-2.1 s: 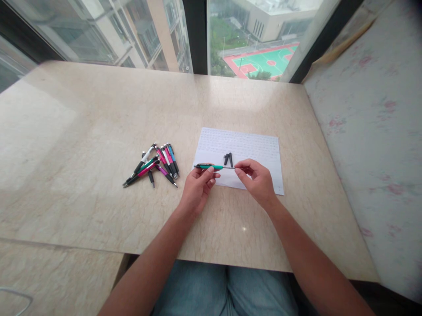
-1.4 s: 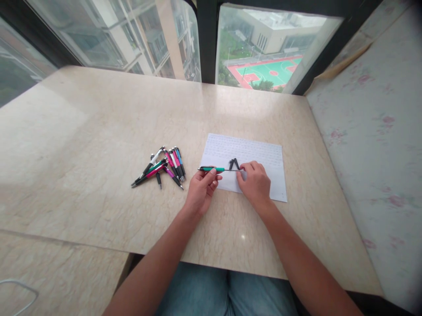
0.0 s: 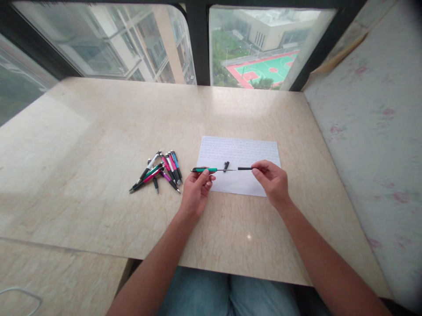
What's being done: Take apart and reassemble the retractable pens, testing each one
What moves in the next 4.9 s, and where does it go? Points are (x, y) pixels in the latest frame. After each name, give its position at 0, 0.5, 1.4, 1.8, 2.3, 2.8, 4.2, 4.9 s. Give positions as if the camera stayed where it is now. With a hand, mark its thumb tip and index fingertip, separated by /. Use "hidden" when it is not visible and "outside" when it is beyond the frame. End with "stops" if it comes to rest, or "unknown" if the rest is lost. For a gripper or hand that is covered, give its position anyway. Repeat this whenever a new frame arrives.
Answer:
green retractable pen: (205, 169) (210, 172) (215, 174) (216, 174) stops
thin black pen tube: (245, 169) (238, 174) (234, 174) (235, 175) (237, 176) (237, 178) (236, 179) (233, 180)
left hand: (210, 172)/(207, 170) (215, 174)/(212, 172) (220, 176)/(218, 172) (220, 177)/(219, 173) (221, 177)/(220, 174) stops
right hand: (254, 170)/(253, 169) (247, 175)/(246, 174) (242, 178)/(240, 175) (242, 177)/(240, 177) (242, 179)/(240, 175) (240, 181)/(240, 180) (241, 179)/(242, 186) (240, 182)/(241, 189)

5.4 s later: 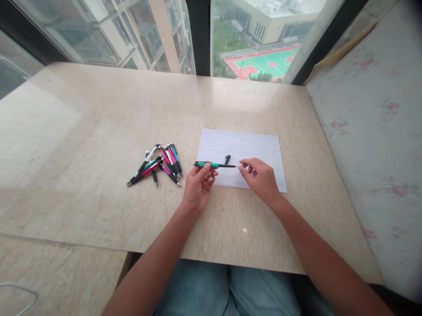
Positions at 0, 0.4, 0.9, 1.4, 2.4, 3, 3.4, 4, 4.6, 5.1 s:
black rubber pen grip: (227, 161) (227, 161) (245, 156) (244, 163) (229, 165) hidden hidden hidden hidden hidden
small silver pen tip: (227, 156) (227, 156) (227, 156) (227, 156) (227, 156) (227, 156) (227, 156) (240, 163) stops
right hand: (240, 167)/(238, 164) (227, 166)/(229, 156) (246, 165)/(247, 156) (250, 165)/(250, 165) (239, 171)/(237, 168) (228, 160)/(223, 156) (230, 161)/(227, 158) (240, 164)/(241, 162) (238, 169)/(238, 166) (238, 168)/(237, 169)

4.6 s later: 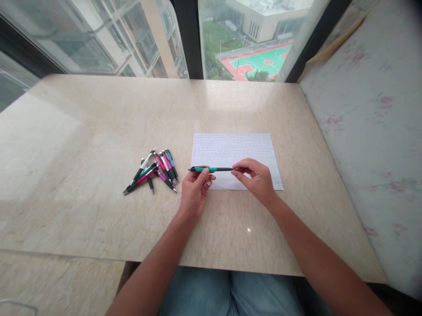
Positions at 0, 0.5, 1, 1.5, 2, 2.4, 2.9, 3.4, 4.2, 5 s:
green retractable pen: (211, 169) (211, 169) (213, 171) (212, 170) (213, 171) (214, 171) (214, 171) (220, 174) (251, 154) (251, 155)
left hand: (209, 170)/(207, 169) (210, 170)/(208, 169) (213, 172)/(211, 169) (211, 171)/(209, 169) (213, 172)/(211, 170) (213, 172)/(211, 170) (213, 172)/(211, 170) (222, 177)/(219, 178) (217, 174)/(218, 178) (216, 173)/(218, 177)
right hand: (233, 172)/(233, 169) (233, 172)/(233, 172) (235, 168)/(233, 167) (231, 174)/(233, 170) (235, 170)/(235, 172) (237, 169)/(234, 176) (236, 170)/(236, 177) (229, 179)/(226, 177) (246, 160)/(266, 138) (246, 160)/(265, 140)

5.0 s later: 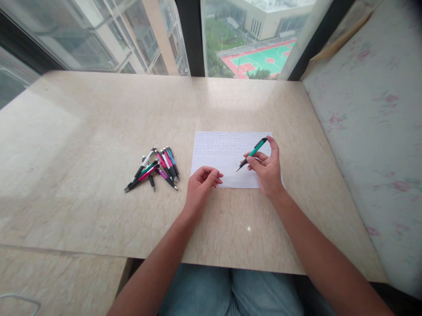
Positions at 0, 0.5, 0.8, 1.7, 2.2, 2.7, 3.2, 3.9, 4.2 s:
green retractable pen: (253, 154) (253, 153) (252, 154) (252, 154) (309, 154) (292, 152) (288, 152) stops
left hand: (218, 171)/(219, 175) (218, 172)/(219, 175) (218, 171)/(219, 175) (218, 171)/(219, 175) (222, 176)/(223, 175) (228, 184)/(231, 178) stops
right hand: (248, 158)/(267, 138) (248, 158)/(267, 138) (248, 159)/(266, 138) (248, 158)/(266, 137) (294, 140)/(298, 151) (273, 144)/(274, 155) (272, 145)/(275, 156) stops

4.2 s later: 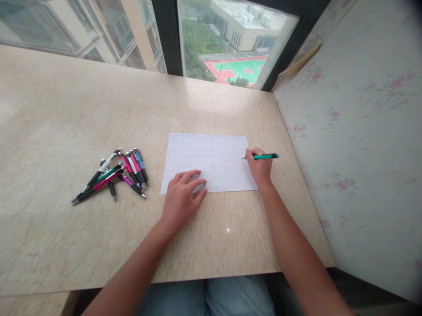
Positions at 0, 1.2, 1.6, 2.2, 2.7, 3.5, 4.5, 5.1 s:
green retractable pen: (260, 157) (263, 157) (270, 157) (250, 156) (229, 168) (223, 171) (270, 160) (292, 175)
right hand: (248, 150)/(251, 161) (251, 150)/(253, 161) (255, 149)/(254, 159) (244, 153)/(250, 143) (230, 160)/(233, 150) (223, 166)/(229, 150) (269, 162)/(266, 159) (294, 182)/(294, 178)

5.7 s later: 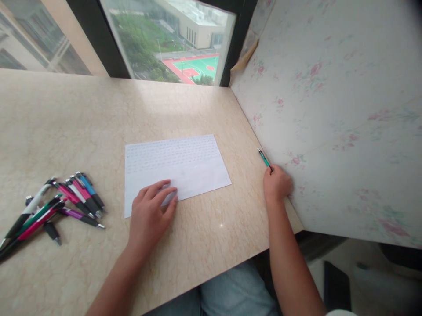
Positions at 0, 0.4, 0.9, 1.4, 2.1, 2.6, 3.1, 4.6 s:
pink retractable pen: (84, 192) (84, 192) (84, 192) (84, 192) (84, 192) (82, 193) (97, 183) (157, 185)
right hand: (272, 170)/(271, 167) (273, 168)/(272, 167) (273, 168)/(273, 166) (274, 168)/(274, 167) (189, 169)/(188, 173) (189, 172)/(187, 178) (179, 181)/(176, 187) (183, 176)/(185, 187)

